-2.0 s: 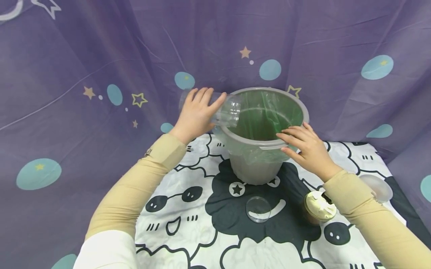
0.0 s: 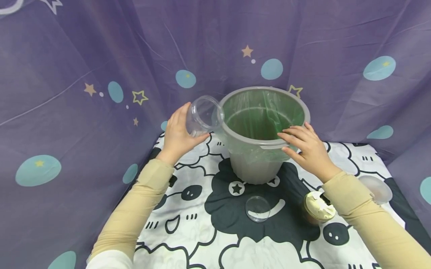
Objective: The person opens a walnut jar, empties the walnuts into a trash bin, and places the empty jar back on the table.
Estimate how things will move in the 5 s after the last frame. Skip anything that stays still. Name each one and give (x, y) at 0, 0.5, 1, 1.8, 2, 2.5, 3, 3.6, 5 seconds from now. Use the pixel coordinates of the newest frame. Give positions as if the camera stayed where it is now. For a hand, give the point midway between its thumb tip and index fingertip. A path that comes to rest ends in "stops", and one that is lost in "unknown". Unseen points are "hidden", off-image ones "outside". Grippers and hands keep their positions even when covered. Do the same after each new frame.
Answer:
empty clear plastic jar: (202, 118) (194, 124) (192, 132) (190, 142) (190, 144) (191, 149) (192, 150) (192, 152) (187, 155)
left hand: (194, 120) (187, 126) (184, 135) (183, 144) (185, 146) (185, 151) (186, 153) (186, 154) (180, 157)

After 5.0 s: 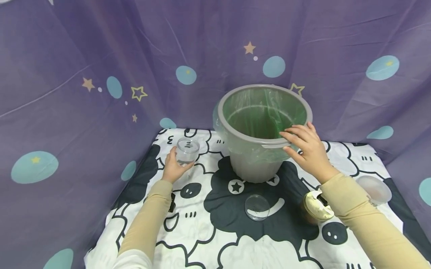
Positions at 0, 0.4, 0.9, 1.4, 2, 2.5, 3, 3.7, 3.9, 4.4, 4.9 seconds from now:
empty clear plastic jar: (187, 152) (183, 155) (177, 160) stops
left hand: (179, 155) (176, 157) (170, 161) (169, 163) (167, 163) (161, 163) (158, 159) (167, 152) (170, 150) (178, 148) (196, 147)

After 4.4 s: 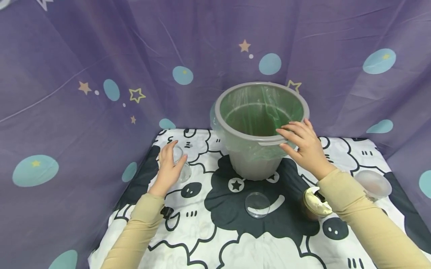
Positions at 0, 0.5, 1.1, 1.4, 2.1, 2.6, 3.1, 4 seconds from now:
left hand: (177, 148) (194, 147) (224, 133) (236, 130) (242, 132) stops
right hand: (273, 137) (273, 137) (273, 137) (273, 137) (273, 137) (273, 137) (284, 134) (324, 151)

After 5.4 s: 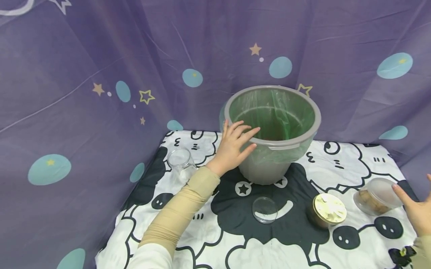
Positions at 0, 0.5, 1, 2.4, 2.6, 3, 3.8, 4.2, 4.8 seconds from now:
walnut jar with translucent lid: (379, 197) (379, 197) (379, 197) (381, 196) (381, 196) (381, 196) (379, 185) (371, 173) (359, 165)
right hand: (411, 179) (402, 193) (393, 195) (380, 194) (381, 194) (381, 194) (377, 185) (368, 173) (352, 163)

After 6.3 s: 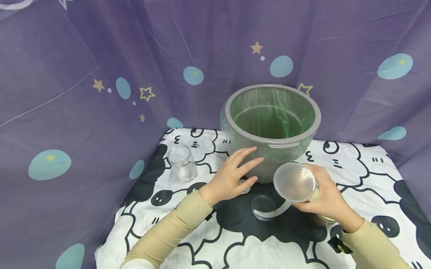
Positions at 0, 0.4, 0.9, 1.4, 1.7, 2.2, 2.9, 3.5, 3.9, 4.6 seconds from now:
walnut jar with translucent lid: (298, 184) (280, 188) (275, 189) (272, 193) (270, 196) stops
left hand: (256, 168) (270, 185) (273, 195) (273, 197) (272, 199) (270, 199) (271, 195) (268, 205) (269, 200) (269, 195)
right hand: (290, 186) (274, 189) (268, 189) (265, 191) (263, 195) (261, 197) (259, 197) (257, 198) (259, 198) (258, 194)

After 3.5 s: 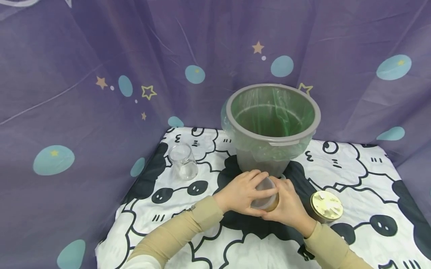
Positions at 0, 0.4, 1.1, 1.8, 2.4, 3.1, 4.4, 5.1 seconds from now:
left hand: (268, 203) (269, 198) (269, 192) (263, 197) (266, 201) (258, 204) (260, 190) (260, 203)

